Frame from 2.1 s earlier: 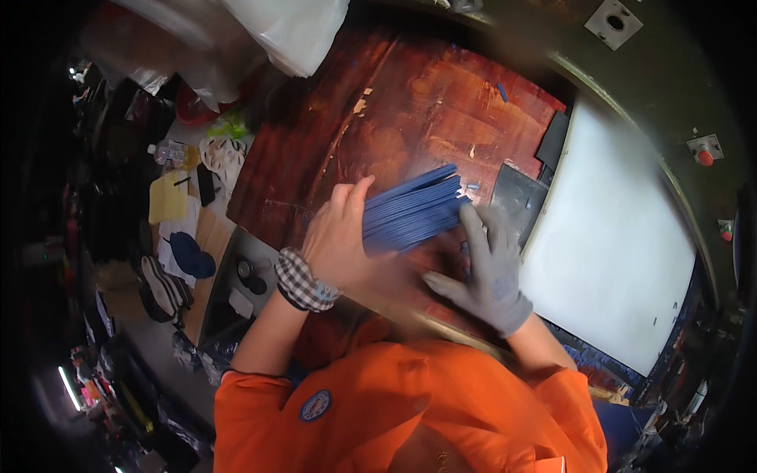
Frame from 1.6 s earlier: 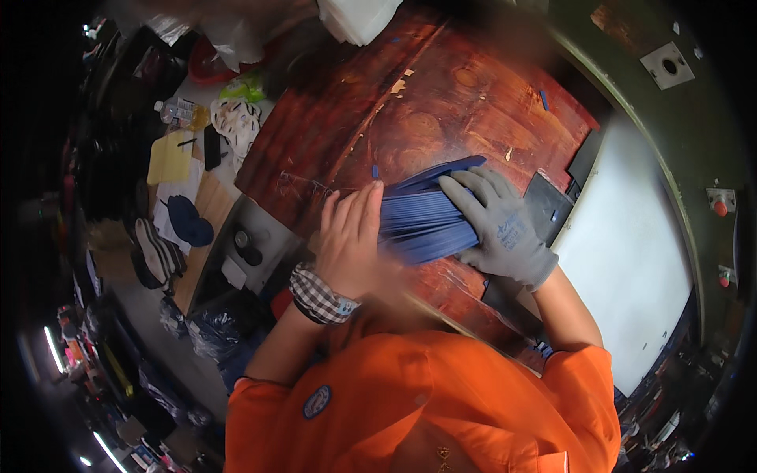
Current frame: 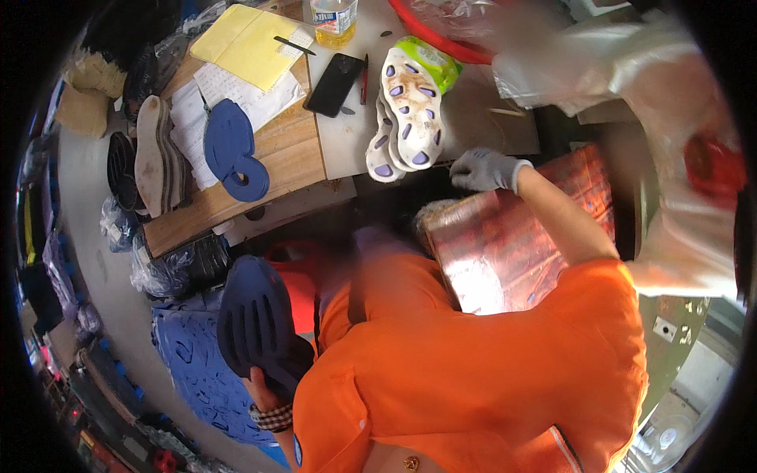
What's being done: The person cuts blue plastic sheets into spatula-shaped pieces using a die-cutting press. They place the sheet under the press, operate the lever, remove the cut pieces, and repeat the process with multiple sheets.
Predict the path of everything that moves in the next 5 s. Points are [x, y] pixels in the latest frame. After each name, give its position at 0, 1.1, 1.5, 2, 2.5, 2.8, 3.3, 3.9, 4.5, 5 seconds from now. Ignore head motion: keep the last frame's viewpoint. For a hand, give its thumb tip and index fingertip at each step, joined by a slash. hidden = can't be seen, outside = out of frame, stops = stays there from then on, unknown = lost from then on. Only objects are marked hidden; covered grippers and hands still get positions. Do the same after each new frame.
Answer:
stack of blue cut pieces: [260, 325] [313, 297] [313, 306] [316, 307] [319, 310] [313, 324] [296, 333] [272, 279] [244, 290] [211, 332]
green air blow gun with hose: hidden hidden hidden hidden hidden [392, 213] [294, 277] [305, 306] [324, 247] [330, 300]
left hand: [250, 370]/[243, 345] [319, 317]/[303, 318] [320, 325]/[309, 324] [318, 321]/[302, 321] [318, 325]/[301, 322] [311, 347]/[300, 336] [295, 354]/[286, 340] [284, 334]/[267, 307] [273, 334]/[233, 313] [238, 368]/[200, 368]
right hand: [456, 186]/[456, 180] [409, 176]/[399, 165] [381, 165]/[377, 157] [407, 166]/[410, 163] [429, 225]/[436, 229] [399, 240]/[403, 237] [396, 251]/[381, 251] [434, 300]/[416, 287] [365, 245]/[316, 212] [342, 314]/[350, 264]

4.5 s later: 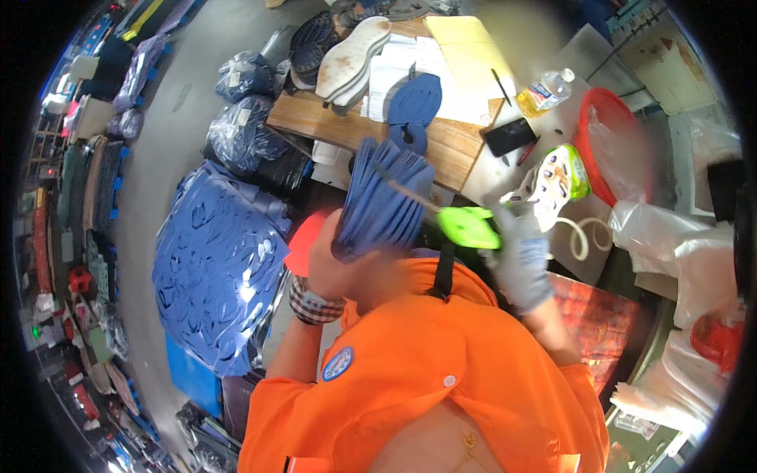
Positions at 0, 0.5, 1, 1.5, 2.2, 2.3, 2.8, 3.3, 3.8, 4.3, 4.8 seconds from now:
stack of blue cut pieces: [383, 203] [309, 209] [287, 230] [270, 240] [261, 209] [259, 208] [274, 209] [278, 217] [286, 225] [291, 218] [281, 195]
green air blow gun with hose: [467, 226] [441, 261] [392, 199] [401, 207] [368, 286] [372, 276] [385, 249] [358, 272] [365, 268] [356, 276] [437, 232]
left hand: [372, 253]/[352, 212] [294, 257]/[278, 224] [281, 270]/[275, 240] [254, 284]/[258, 248] [252, 234]/[275, 216] [246, 233]/[270, 209] [288, 230]/[297, 228] [282, 249]/[297, 246] [314, 256]/[310, 240] [296, 251]/[315, 234] [268, 232]/[293, 218]
right hand: [489, 247]/[488, 200] [457, 275]/[483, 248] [419, 239]/[450, 213] [419, 231]/[443, 238] [394, 303]/[416, 280] [392, 296]/[417, 275] [398, 279]/[424, 265] [381, 280]/[411, 261] [388, 288]/[421, 271] [379, 298]/[412, 283] [437, 267]/[464, 260]

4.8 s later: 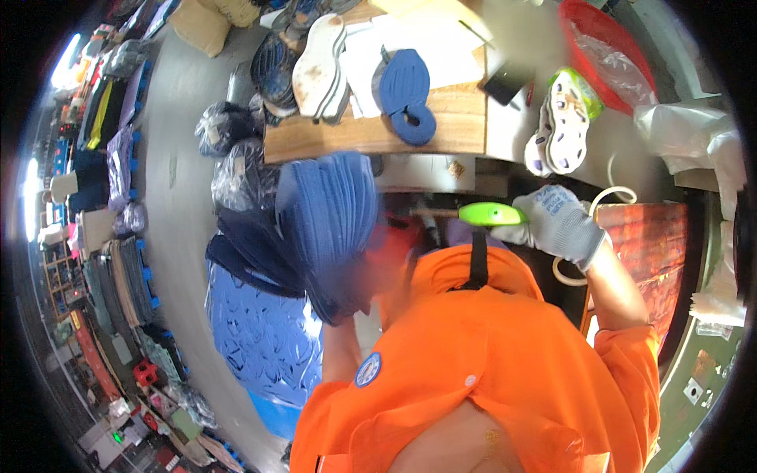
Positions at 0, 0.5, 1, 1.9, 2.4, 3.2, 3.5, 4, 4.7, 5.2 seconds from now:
stack of blue cut pieces: [310, 231] [359, 97] [394, 98] [402, 92] [402, 92] hidden hidden hidden hidden hidden
green air blow gun with hose: [491, 215] [543, 185] [631, 114] [597, 124] [598, 158] hidden hidden hidden hidden hidden
left hand: [312, 270]/[330, 245] [322, 134]/[344, 123] [379, 113]/[375, 128] [385, 190]/[380, 186] [408, 287]/[402, 281] [425, 450]/[422, 448] [415, 462]/[417, 456] [421, 466]/[418, 460] [474, 457]/[478, 450] outside
right hand: [498, 247]/[520, 228] [542, 213]/[559, 197] [626, 139]/[638, 127] [600, 150]/[613, 148] [513, 191]/[510, 169] [365, 412]/[356, 411] [338, 425]/[333, 420] [333, 453]/[330, 448] outside outside

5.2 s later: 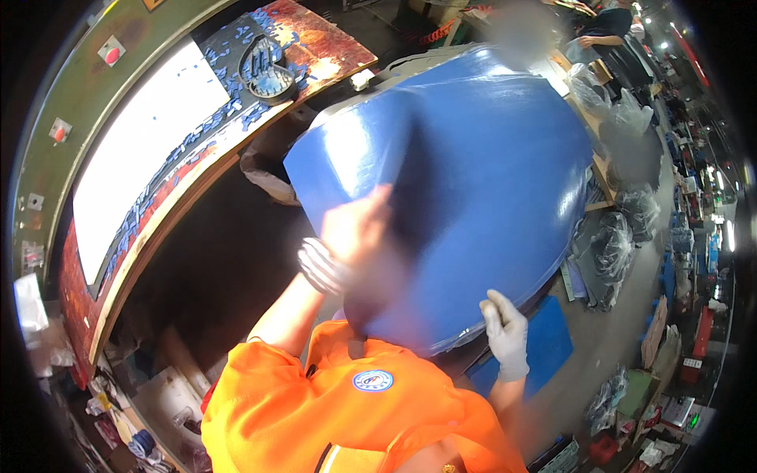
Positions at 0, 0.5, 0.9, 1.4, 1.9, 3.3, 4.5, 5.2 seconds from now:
blue plastic sheet: [444, 195] [453, 198] [446, 167] [512, 213] [537, 271] [524, 414] [434, 462] [116, 264]
left hand: [380, 213]/[376, 199] [450, 325]/[486, 306] [429, 268]/[440, 249] [419, 192]/[428, 169] [409, 185]/[422, 164] [448, 199]/[454, 180] [188, 417]/[204, 376] [119, 324]/[115, 311]
right hand: [492, 307]/[494, 294] [576, 197]/[545, 199] [507, 204]/[506, 222] [520, 313]/[511, 338] [521, 368]/[512, 392] [498, 462]/[499, 458] outside [230, 224]/[239, 198]

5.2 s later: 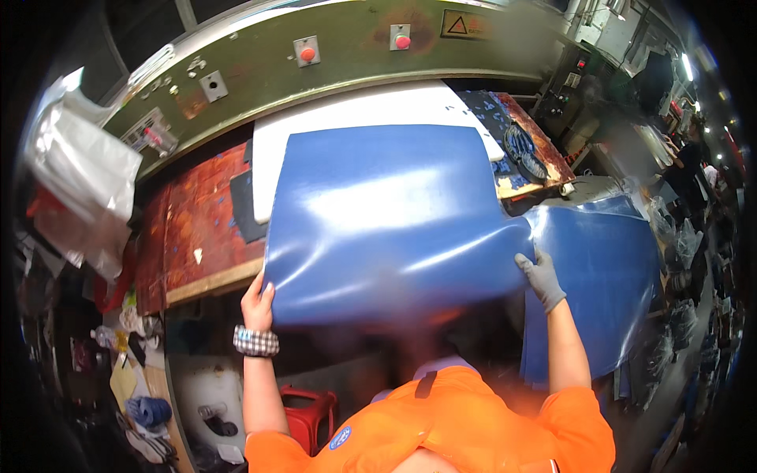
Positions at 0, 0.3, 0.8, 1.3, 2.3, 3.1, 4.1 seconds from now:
blue plastic sheet: [384, 225] [378, 199] [377, 215] [365, 191] [374, 192] [379, 203] [364, 180]
left hand: [270, 285]/[266, 269] [220, 260]/[223, 250] [252, 276]/[258, 268] [257, 212]/[254, 206] [258, 186]/[245, 189] [278, 194]/[261, 194] [251, 206]/[240, 208]
right hand: [514, 252]/[517, 237] [499, 152]/[494, 146] [495, 230]/[489, 226] [460, 143]/[461, 135] [455, 125]/[460, 135] [480, 157]/[490, 161] [507, 157]/[516, 145]

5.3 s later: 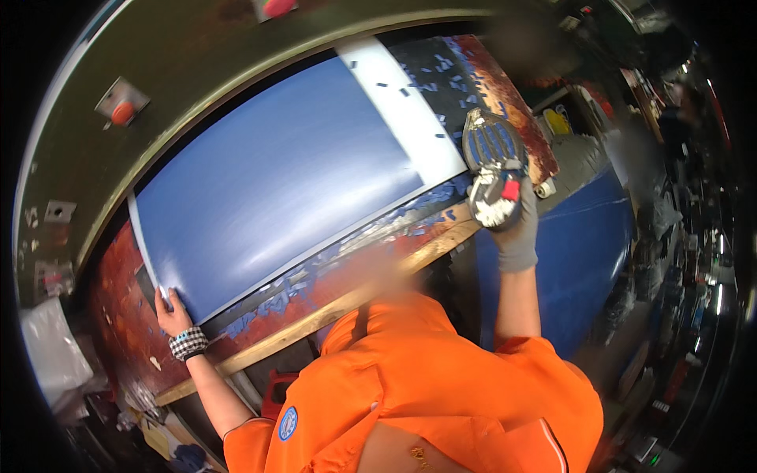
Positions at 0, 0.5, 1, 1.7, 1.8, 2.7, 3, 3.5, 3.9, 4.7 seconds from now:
blue plastic sheet: [278, 189] [278, 189] [278, 189] [281, 211] [296, 223] stops
metal cutting die: [494, 168] [284, 183] [211, 226] [223, 241] [223, 241] [223, 241] [223, 241] [273, 286] [283, 281] [307, 270]
red wooden sliding press table with white board: [302, 207] [302, 207] [302, 207] [293, 236] [292, 235] [281, 266] [282, 323] [278, 415] [278, 415] [308, 413]
left hand: [168, 288]/[157, 285] [177, 288]/[170, 278] [184, 283]/[179, 275] [197, 317]/[185, 310] [219, 329]/[211, 323] [236, 329]/[237, 335] [247, 363]/[244, 360] [257, 392]/[250, 387] [251, 382]/[255, 382] [244, 382]/[237, 377]
right hand: [536, 178]/[499, 166] [260, 267]/[260, 193] [205, 294]/[186, 258] [308, 206]/[340, 158] [365, 158]/[421, 119] [353, 296]/[350, 286] [307, 330]/[301, 309] [289, 398]/[274, 358] [300, 402]/[289, 348] [323, 379]/[313, 357]

